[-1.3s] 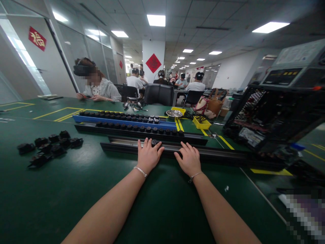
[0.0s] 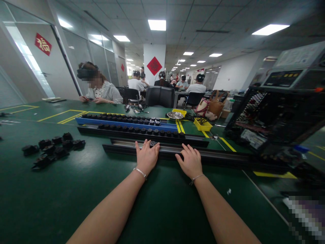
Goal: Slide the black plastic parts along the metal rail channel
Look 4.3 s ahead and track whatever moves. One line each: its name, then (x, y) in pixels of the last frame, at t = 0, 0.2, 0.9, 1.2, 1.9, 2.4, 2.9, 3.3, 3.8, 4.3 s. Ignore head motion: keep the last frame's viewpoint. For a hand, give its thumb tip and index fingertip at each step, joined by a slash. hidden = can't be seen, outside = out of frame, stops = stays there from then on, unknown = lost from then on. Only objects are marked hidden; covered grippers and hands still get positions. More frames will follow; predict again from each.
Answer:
black plastic socket part: (153, 144) (152, 144) (150, 144) (149, 143) (147, 143) (146, 143) (145, 143) (143, 142) (141, 142) (139, 142)

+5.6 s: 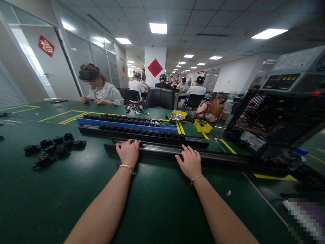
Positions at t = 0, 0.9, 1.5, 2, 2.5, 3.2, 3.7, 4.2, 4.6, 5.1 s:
black plastic socket part: (133, 142) (129, 141) (127, 141) (126, 140) (124, 140) (121, 140) (119, 139) (116, 139) stops
left hand: (137, 142)/(138, 143) (132, 142)/(134, 142) (132, 141)/(133, 143) (130, 140)/(132, 141) (128, 139)/(130, 141) (125, 140)/(128, 141) (123, 139)/(124, 139) (119, 138)/(119, 138) stops

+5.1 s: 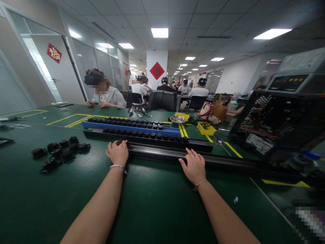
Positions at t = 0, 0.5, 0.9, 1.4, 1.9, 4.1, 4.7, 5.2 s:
black plastic socket part: (119, 142) (117, 142) (115, 142) (105, 141) (78, 144) (85, 152) stops
left hand: (124, 142)/(121, 141) (122, 142)/(119, 141) (120, 141)/(121, 143) (110, 141)/(112, 141) (86, 143)/(86, 143) (172, 159)/(171, 152) stops
right hand: (180, 159)/(184, 161) (181, 159)/(184, 161) (180, 159)/(184, 161) (181, 159)/(184, 161) (181, 159)/(184, 161) (256, 163)/(259, 159) (252, 162)/(257, 160) (248, 160)/(253, 161)

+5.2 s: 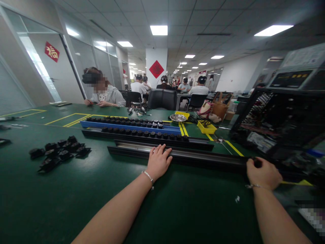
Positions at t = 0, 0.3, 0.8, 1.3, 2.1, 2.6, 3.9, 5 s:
black plastic socket part: (257, 163) (254, 162) (250, 161) (248, 161) (233, 159) (228, 157) (217, 156) (211, 156)
right hand: (250, 159)/(255, 160) (247, 158)/(252, 158) (244, 158)/(248, 158) (241, 157)/(244, 157) (227, 156)/(231, 154) (222, 155)/(226, 154) (210, 153)/(214, 153) (205, 153)/(207, 153)

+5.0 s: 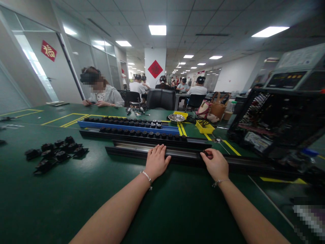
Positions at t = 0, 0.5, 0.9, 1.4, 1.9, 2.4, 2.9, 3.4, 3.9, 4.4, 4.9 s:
black plastic socket part: (209, 155) (207, 155) (206, 155) (204, 155) (202, 155) (199, 154) (191, 152) (186, 152) (185, 152) (183, 152) (181, 152)
right hand: (202, 153)/(204, 152) (201, 152)/(203, 152) (199, 152)/(201, 152) (198, 152)/(200, 152) (195, 152)/(197, 152) (194, 153)/(195, 151) (191, 156)/(190, 150) (192, 155)/(189, 151) (192, 155)/(188, 153) (192, 156)/(186, 152) (189, 157)/(184, 152)

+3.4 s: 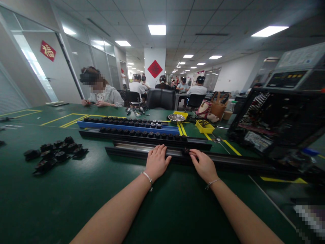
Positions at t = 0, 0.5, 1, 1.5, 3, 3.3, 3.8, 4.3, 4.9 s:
black plastic socket part: (186, 152) (185, 152) (183, 152) (181, 152) (179, 152) (178, 152) (175, 151) (174, 151) (172, 151)
left hand: (170, 156)/(167, 147) (170, 156)/(168, 147) (170, 156)/(168, 148) (170, 157)/(169, 148) (170, 156)/(169, 148) (170, 156)/(169, 148) (170, 157)/(168, 148) (170, 156)/(169, 148) (175, 161)/(177, 148)
right hand: (192, 155)/(190, 151) (193, 155)/(188, 153) (192, 156)/(186, 152) (190, 157)/(184, 152) (184, 161)/(182, 153) (184, 160)/(181, 154) (185, 164)/(179, 152) (185, 164)/(178, 152) (183, 164)/(176, 152)

